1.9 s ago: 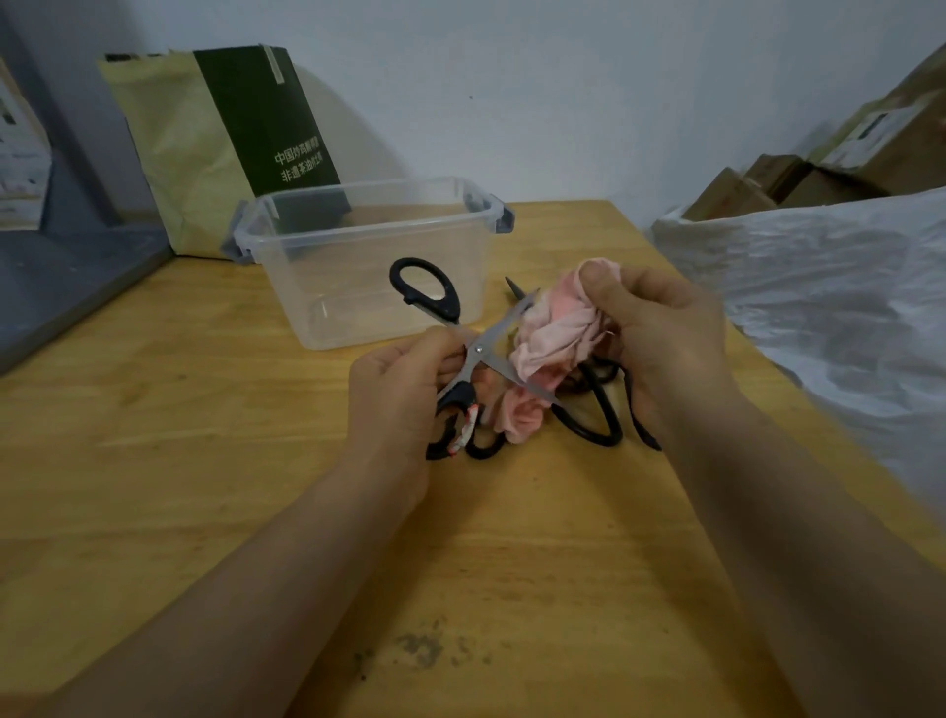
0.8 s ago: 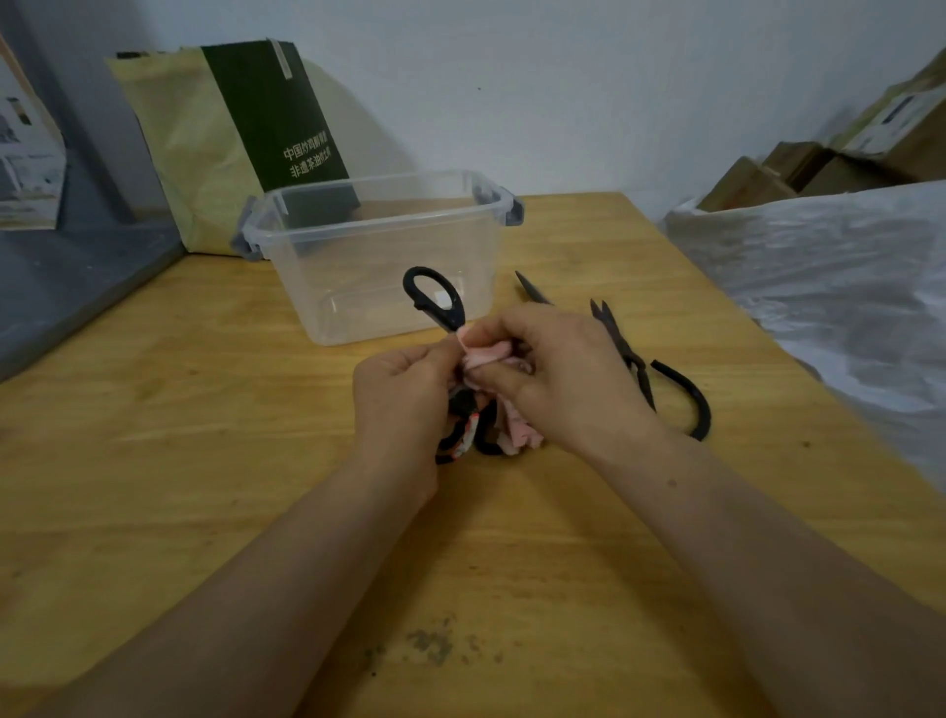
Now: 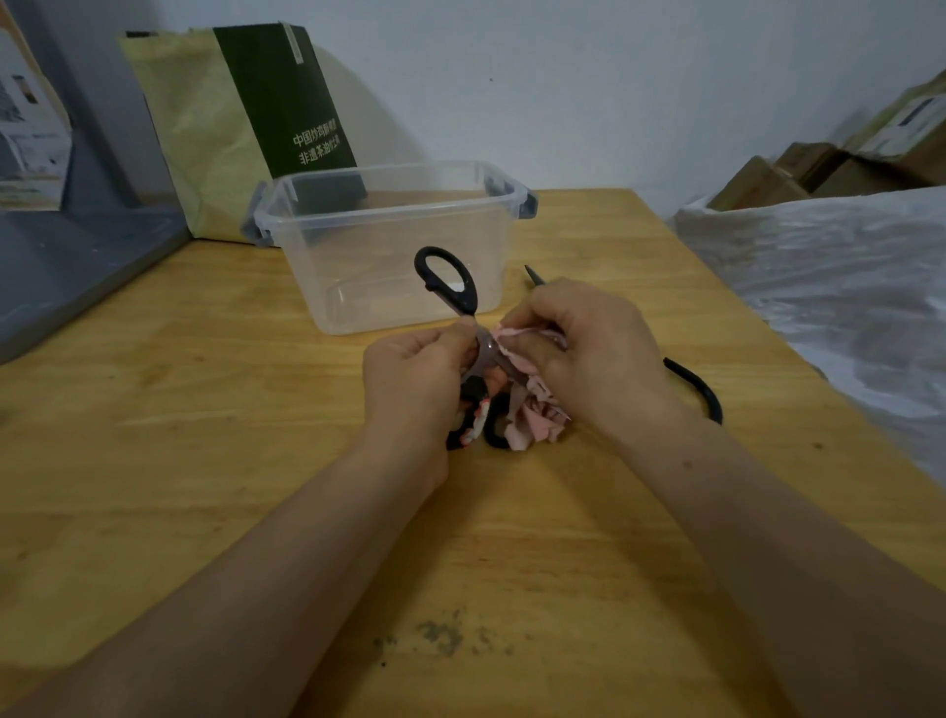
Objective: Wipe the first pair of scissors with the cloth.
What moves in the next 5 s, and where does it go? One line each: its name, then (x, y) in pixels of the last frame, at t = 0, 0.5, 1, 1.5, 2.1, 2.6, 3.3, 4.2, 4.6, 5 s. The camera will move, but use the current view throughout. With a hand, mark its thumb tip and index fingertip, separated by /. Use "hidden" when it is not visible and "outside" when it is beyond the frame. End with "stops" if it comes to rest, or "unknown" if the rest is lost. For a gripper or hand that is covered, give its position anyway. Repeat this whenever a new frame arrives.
black-handled scissors with red and white patch: (486, 348) (479, 350) (492, 342) (497, 351) (484, 338) (492, 312) (496, 327) (497, 320) stops
pink cloth: (532, 392) (528, 396) (541, 383) (547, 386) (582, 342) (579, 316) (546, 389) (551, 384) (557, 382) (547, 387)
left hand: (477, 318)/(499, 355) (474, 321)/(494, 351) (478, 316)/(500, 354) (486, 327)/(509, 355) (473, 315)/(502, 339) (485, 306)/(498, 306) (489, 310)/(506, 305) (507, 330)/(497, 306) (513, 324)/(485, 296) (497, 302)/(509, 297)
right hand: (501, 332)/(493, 328) (487, 342)/(483, 338) (520, 307)/(514, 303) (522, 312)/(518, 313) (613, 275)/(604, 267) (626, 232)/(619, 228) (503, 353)/(501, 326) (512, 335)/(515, 326) (516, 333)/(517, 318) (502, 332)/(495, 332)

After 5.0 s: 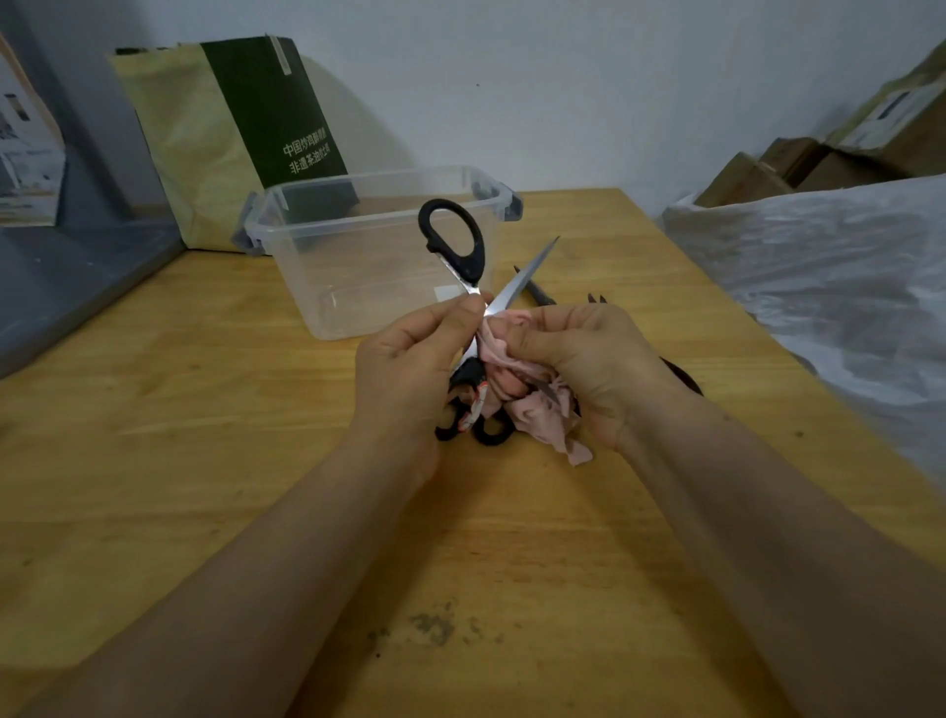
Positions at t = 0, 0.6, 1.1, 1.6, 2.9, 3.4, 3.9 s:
black-handled scissors with red and white patch: (485, 315) (481, 317) (478, 327) (425, 301) (447, 287) (474, 259) (494, 244)
pink cloth: (529, 385) (524, 387) (530, 396) (532, 397) (543, 421) stops
left hand: (482, 304)/(493, 299) (478, 308)/(485, 302) (471, 310)/(475, 305) (409, 284)/(408, 286) (372, 275)/(358, 256) (400, 285)/(396, 283) (479, 326)/(478, 313)
right hand: (488, 333)/(481, 333) (482, 334)/(474, 342) (490, 359)/(484, 362) (505, 366)/(501, 363) (532, 272)/(523, 301) (519, 316)/(505, 293) (528, 299)/(519, 273)

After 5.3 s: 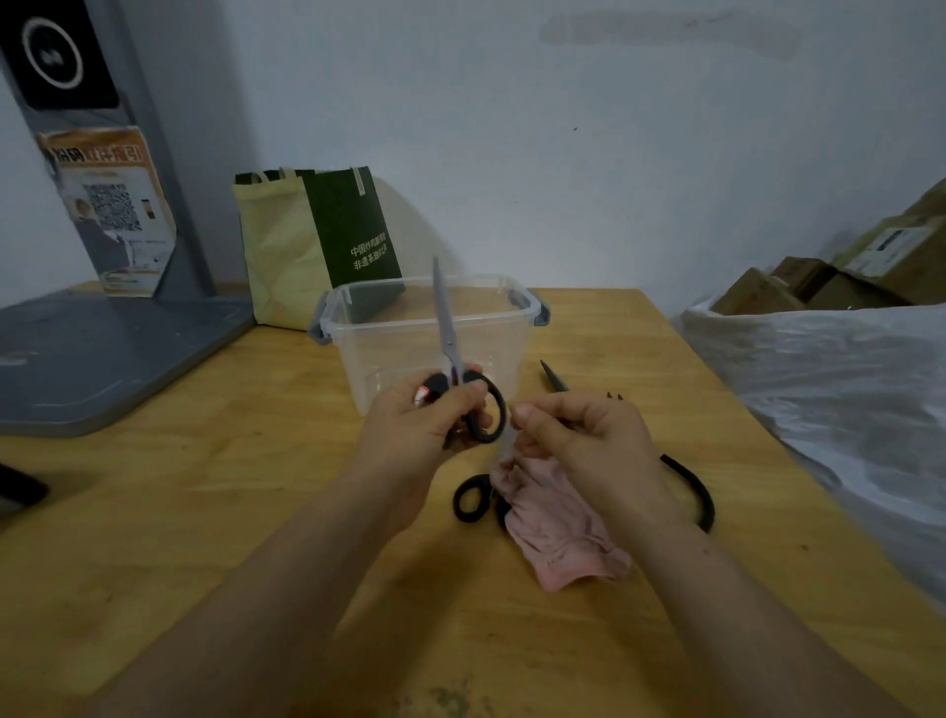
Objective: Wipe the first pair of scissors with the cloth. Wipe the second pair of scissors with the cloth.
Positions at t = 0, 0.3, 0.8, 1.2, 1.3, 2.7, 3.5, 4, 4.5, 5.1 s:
black-handled scissors with red and white patch: (454, 366) (367, 437) (344, 497) stops
plain black-handled scissors: (495, 477) (495, 477) (495, 477) (495, 477) (507, 477) (504, 378) (503, 439) (508, 443) (506, 446) (518, 451)
pink cloth: (559, 520) (559, 520) (560, 501) (597, 463) (597, 468) (540, 518) (589, 488) (571, 507) (565, 523) (573, 526)
left hand: (478, 388)/(484, 380) (380, 463)/(371, 454) (377, 459)/(333, 425) (493, 488)/(487, 473) (499, 502)/(487, 472) (505, 398)/(508, 384) (496, 430)/(509, 449) (510, 433)/(522, 458) (507, 437)/(522, 469) (512, 441)/(528, 472)
right hand: (513, 408)/(510, 407) (517, 443)/(541, 416) (544, 431)/(538, 439) (594, 388)/(586, 400) (590, 392)/(581, 401) (519, 410)/(506, 433) (566, 416)/(557, 413) (522, 440)/(516, 404) (506, 440)/(505, 436) (530, 436)/(532, 439)

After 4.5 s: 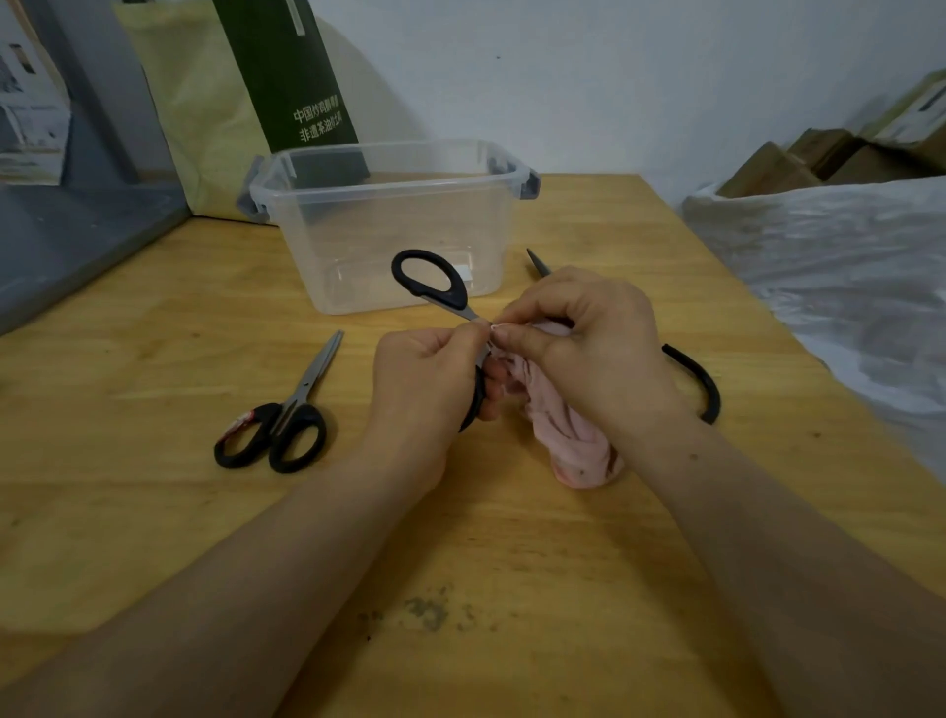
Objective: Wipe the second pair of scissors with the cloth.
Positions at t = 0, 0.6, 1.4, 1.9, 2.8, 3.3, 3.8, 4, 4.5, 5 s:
left hand: (489, 323)/(507, 359) (495, 328)/(514, 362) (490, 350)/(504, 355) (490, 349)/(503, 348) (478, 357)/(483, 339) (486, 361)/(492, 349) (486, 364)/(504, 366) (483, 363)/(487, 345) (483, 365)/(494, 354) (487, 366)/(495, 353)
right hand: (488, 326)/(486, 321) (517, 321)/(519, 323) (514, 313)/(510, 312) (515, 311)/(508, 299) (515, 343)/(500, 343) (502, 337)/(496, 329) (492, 339)/(479, 319) (501, 356)/(482, 354) (500, 348)/(489, 341) (512, 353)/(493, 338)

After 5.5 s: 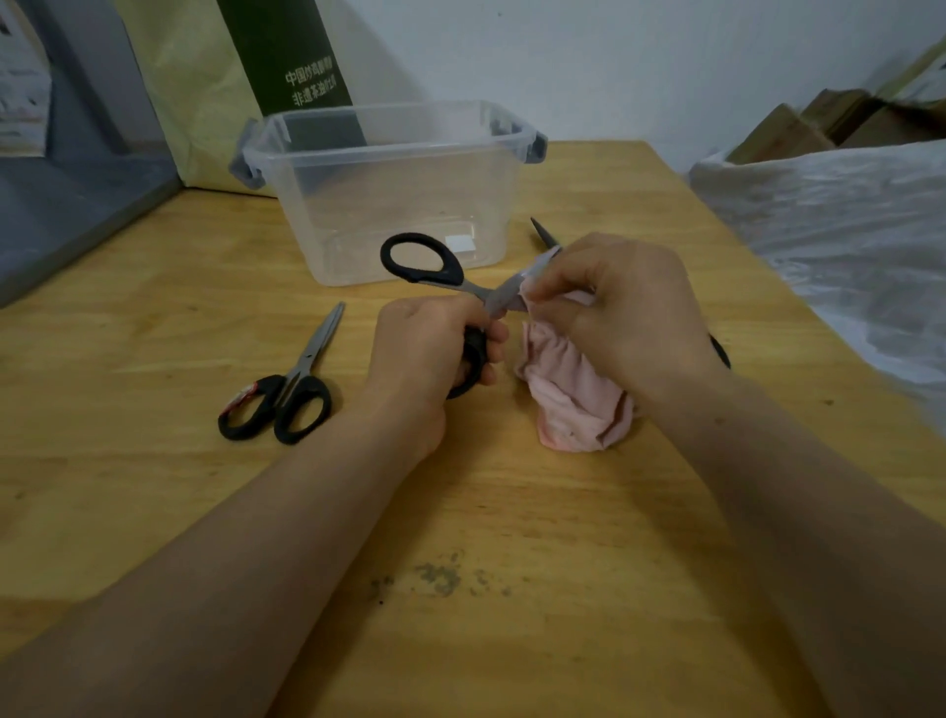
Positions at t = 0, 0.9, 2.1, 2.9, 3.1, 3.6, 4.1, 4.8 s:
plain black-handled scissors: (495, 301) (457, 256) (491, 275) (505, 282) (500, 283) (509, 283) stops
pink cloth: (571, 378) (641, 312) (568, 331) (565, 338) (564, 337) (570, 338) stops
left hand: (485, 314)/(497, 317) (448, 257)/(470, 258) (494, 285)/(508, 273) (511, 295)/(525, 287) (507, 290)/(520, 285) (512, 293)/(530, 281) (507, 293)/(525, 285) (515, 296)/(533, 287)
right hand: (534, 298)/(520, 283) (628, 221)/(637, 167) (500, 271)/(513, 267) (517, 268)/(512, 277) (514, 274)/(511, 282) (523, 268)/(518, 275) (522, 270)/(515, 282) (522, 271)/(514, 289)

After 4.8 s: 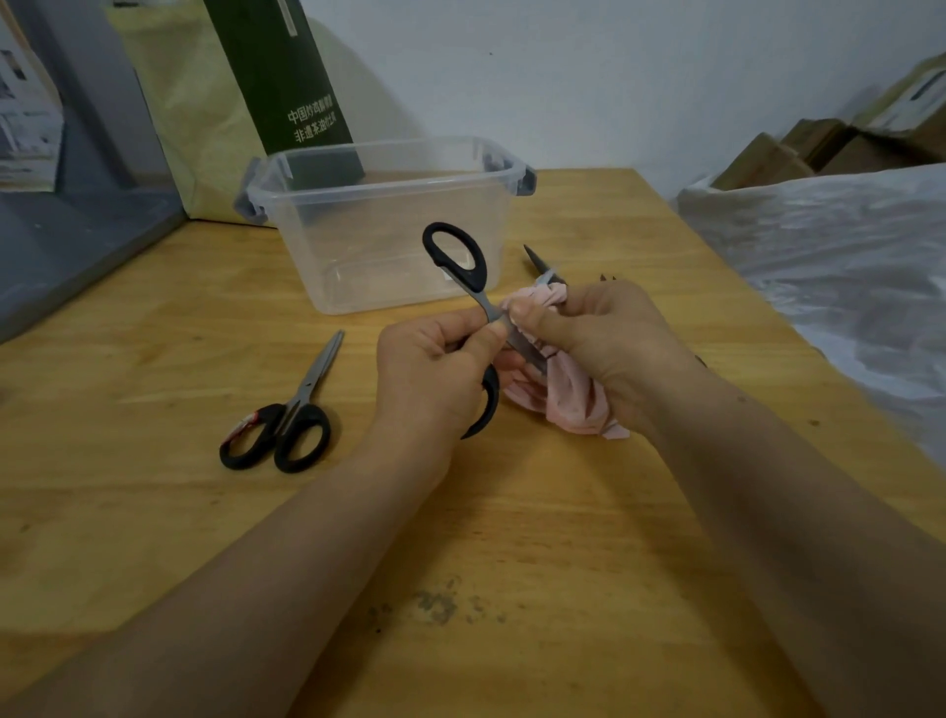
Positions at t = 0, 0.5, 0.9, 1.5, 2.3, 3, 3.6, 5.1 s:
plain black-handled scissors: (498, 318) (511, 329) (514, 332) (480, 314) (498, 330) (490, 327) (469, 308) (501, 309)
pink cloth: (565, 370) (576, 356) (577, 354) (585, 332) (565, 357) (552, 360) (547, 358) (552, 367)
left hand: (507, 325)/(524, 317) (510, 329)/(533, 331) (516, 330)/(536, 328) (477, 314)/(488, 311) (495, 348)/(520, 323) (490, 347)/(514, 320) (465, 324)/(492, 326) (501, 336)/(481, 316)
right hand: (514, 300)/(506, 317) (544, 275)/(533, 300) (549, 274)/(544, 306) (576, 275)/(578, 266) (532, 275)/(526, 272) (517, 279)/(514, 280) (516, 288)/(521, 283) (500, 325)/(522, 308)

